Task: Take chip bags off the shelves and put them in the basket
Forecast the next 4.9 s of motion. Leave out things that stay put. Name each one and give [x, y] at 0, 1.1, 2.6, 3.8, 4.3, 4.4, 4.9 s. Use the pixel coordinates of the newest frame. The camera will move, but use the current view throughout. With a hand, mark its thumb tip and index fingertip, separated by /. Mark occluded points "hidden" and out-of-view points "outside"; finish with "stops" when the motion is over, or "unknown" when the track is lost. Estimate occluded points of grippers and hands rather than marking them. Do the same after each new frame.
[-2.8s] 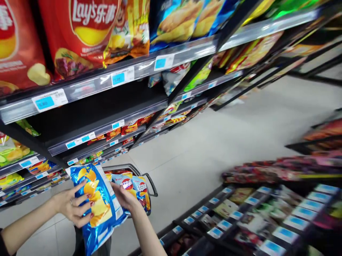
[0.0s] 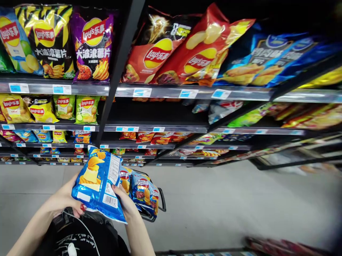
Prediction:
blue Orion chip bag: [100, 182] [88, 177] [119, 190] [146, 191] [154, 189] [161, 186] [149, 178]
left hand: [85, 208]/[82, 172] [74, 192]/[78, 191] [107, 195]/[108, 183] [133, 179]/[134, 175] [145, 180]/[153, 191] unknown
right hand: [111, 185]/[108, 177] [105, 195]/[115, 173] [135, 190]/[119, 182] unknown

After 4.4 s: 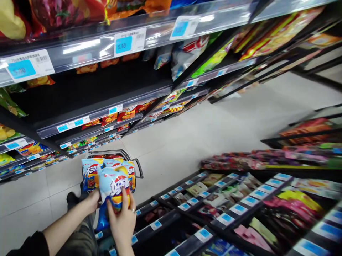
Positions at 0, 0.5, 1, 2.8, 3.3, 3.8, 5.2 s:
blue Orion chip bag: [113, 193] [113, 170] [112, 171] [107, 177] stops
blue Orion chip bag: hidden hidden hidden hidden [66, 165] [11, 253] outside
right hand: [110, 199]/[123, 186] [107, 173]/[115, 165] [104, 175]/[116, 168] unknown

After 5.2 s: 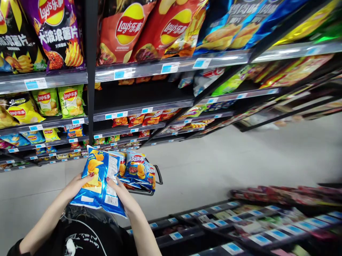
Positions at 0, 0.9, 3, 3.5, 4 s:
blue Orion chip bag: [136, 168] [136, 168] hidden [149, 165] [148, 166]
blue Orion chip bag: [100, 181] [97, 169] [125, 160] [129, 162] hidden
left hand: [94, 173]/[99, 173] [98, 198]/[88, 167] [123, 159]/[119, 157] [129, 161]/[123, 157] unknown
right hand: [107, 177]/[105, 169] [95, 190]/[111, 167] unknown

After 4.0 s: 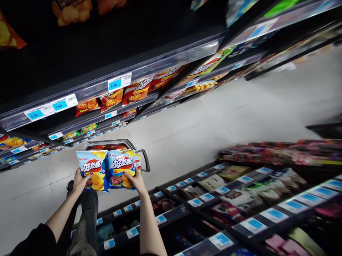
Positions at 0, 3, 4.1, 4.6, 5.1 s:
blue Orion chip bag: [121, 169] [100, 136] [129, 143] [120, 145] [122, 147]
blue Orion chip bag: hidden [57, 178] [92, 151] [101, 145] [102, 147]
right hand: [125, 172]/[128, 166] [106, 138]/[102, 131] [135, 143]/[131, 139] [127, 147]/[122, 140] [124, 146]/[122, 142]

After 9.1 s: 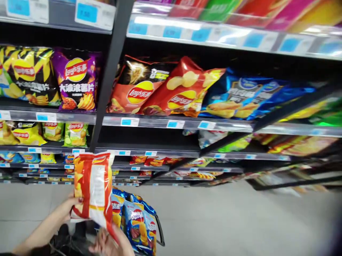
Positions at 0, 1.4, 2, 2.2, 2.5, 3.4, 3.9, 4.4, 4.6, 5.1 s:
red Orion chip bag: [95, 190] [75, 196] [76, 196] [76, 196] [91, 184] [70, 197] [75, 216] [81, 202] [78, 200] [77, 204]
left hand: [86, 202]/[89, 189] [71, 198]/[76, 193] [72, 197]/[76, 192] [72, 197]/[77, 193] [72, 197]/[70, 179] [57, 210]/[63, 201] [49, 198]/[72, 197] [71, 200]/[73, 194] [73, 200]/[74, 194] [71, 195]/[71, 192]

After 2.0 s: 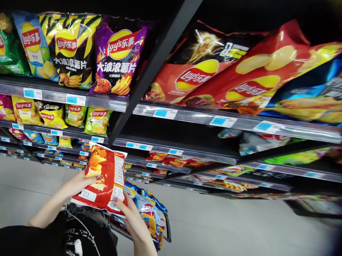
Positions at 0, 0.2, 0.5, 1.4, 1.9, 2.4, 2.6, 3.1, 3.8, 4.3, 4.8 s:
red Orion chip bag: [103, 179] [102, 179] [118, 171] [98, 179] [104, 197] [107, 185] [104, 183] [103, 187] [96, 175] [125, 212] [160, 227]
left hand: [100, 179]/[102, 175] [101, 180]/[103, 176] [101, 179]/[96, 162] [86, 188]/[90, 182] [80, 176]/[99, 179] [98, 182]/[98, 177] [99, 182]/[98, 177] [96, 177]/[95, 175] unknown
right hand: [115, 194]/[113, 183] [115, 195]/[114, 183] [114, 194]/[121, 182] [125, 197]/[117, 190] [124, 200]/[113, 193] [127, 199]/[115, 191] [129, 204]/[123, 192] [120, 211]/[120, 197] [111, 210]/[110, 197] [141, 252]/[133, 195] [164, 229]/[162, 225]

